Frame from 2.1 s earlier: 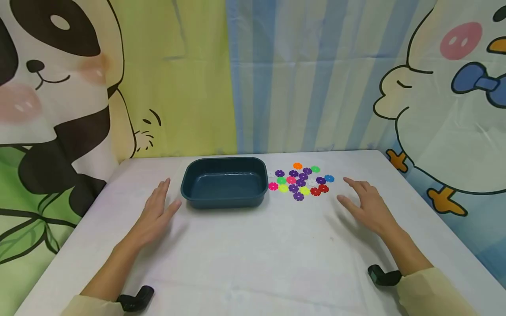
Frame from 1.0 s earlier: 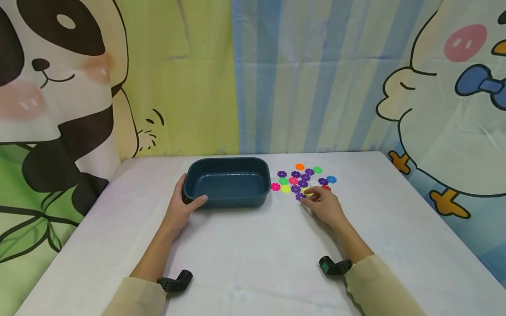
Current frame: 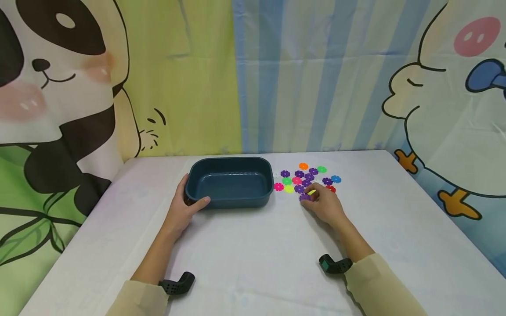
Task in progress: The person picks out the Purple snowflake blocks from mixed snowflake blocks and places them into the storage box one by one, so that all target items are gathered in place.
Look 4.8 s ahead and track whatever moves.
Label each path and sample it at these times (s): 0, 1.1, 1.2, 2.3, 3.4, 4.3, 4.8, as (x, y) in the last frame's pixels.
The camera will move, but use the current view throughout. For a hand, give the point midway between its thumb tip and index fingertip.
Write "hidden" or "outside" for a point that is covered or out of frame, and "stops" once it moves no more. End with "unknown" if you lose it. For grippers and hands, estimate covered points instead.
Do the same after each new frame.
purple snowflake block: (304, 198) (304, 198) (304, 197) (299, 188) (282, 170) (265, 165) (256, 164)
right hand: (302, 198) (301, 198) (302, 197) (296, 187) (279, 169) (263, 164) (252, 162)

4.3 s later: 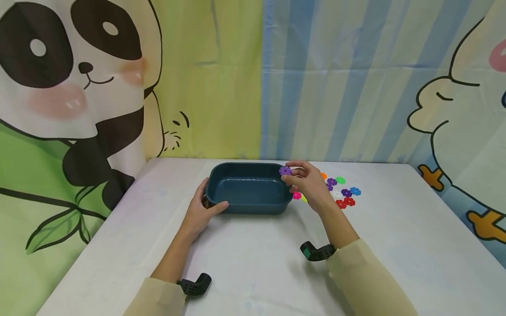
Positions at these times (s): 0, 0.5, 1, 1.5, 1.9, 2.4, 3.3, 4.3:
purple snowflake block: (285, 171) (276, 170) (266, 169) (257, 171) (251, 173) (245, 173) (234, 181) (231, 185)
right hand: (283, 170) (272, 168) (262, 168) (254, 171) (247, 173) (241, 174) (231, 181) (229, 183)

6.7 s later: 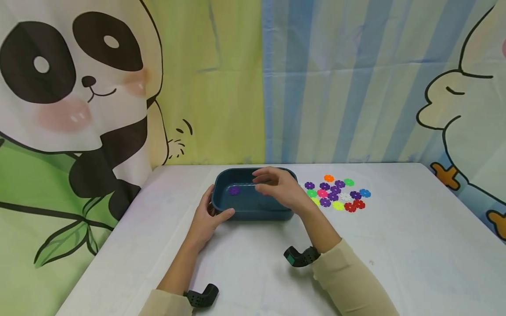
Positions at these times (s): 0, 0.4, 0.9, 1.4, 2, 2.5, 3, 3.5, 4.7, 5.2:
right hand: (252, 181) (256, 182) (260, 180) (265, 176) (277, 169) (287, 166) (295, 164) (308, 158) (349, 156) (357, 164)

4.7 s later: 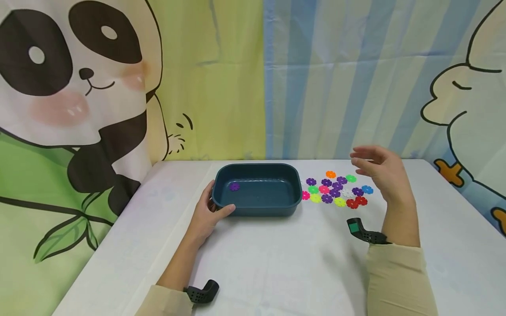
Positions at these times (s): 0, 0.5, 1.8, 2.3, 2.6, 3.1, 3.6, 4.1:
purple snowflake block: (357, 191) (357, 191) (357, 191) (355, 190) (355, 190) (355, 191) (358, 189) (357, 180)
right hand: (352, 153) (361, 161) (361, 191) (358, 192) (359, 192) (358, 191) (359, 189) (359, 180)

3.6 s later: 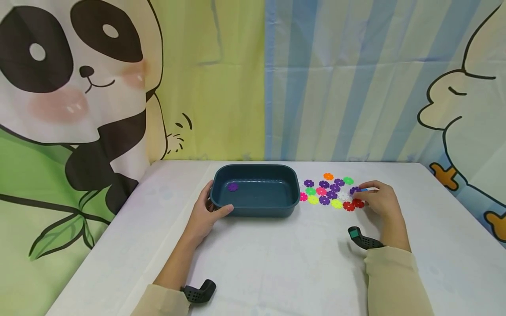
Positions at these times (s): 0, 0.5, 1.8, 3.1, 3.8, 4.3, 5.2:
purple snowflake block: (355, 190) (354, 182) (355, 162) (327, 158) (303, 160) (288, 161) (271, 165)
right hand: (357, 191) (356, 182) (357, 162) (329, 158) (304, 160) (288, 161) (270, 166)

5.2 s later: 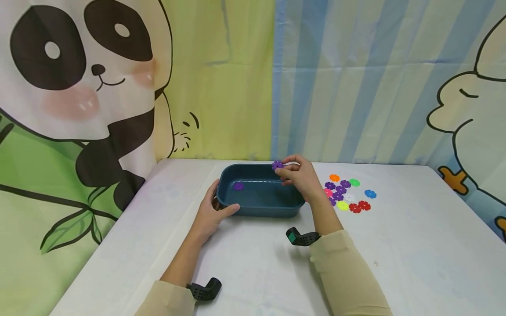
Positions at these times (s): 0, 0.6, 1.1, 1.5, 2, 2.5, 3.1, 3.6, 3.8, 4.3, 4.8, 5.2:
purple snowflake block: (277, 165) (270, 167) (265, 169) (261, 170) (253, 177) (249, 184) stops
right hand: (277, 166) (270, 168) (265, 169) (260, 171) (251, 178) (248, 185) (249, 186) (245, 186) (246, 183) (251, 179) (256, 180) (259, 180)

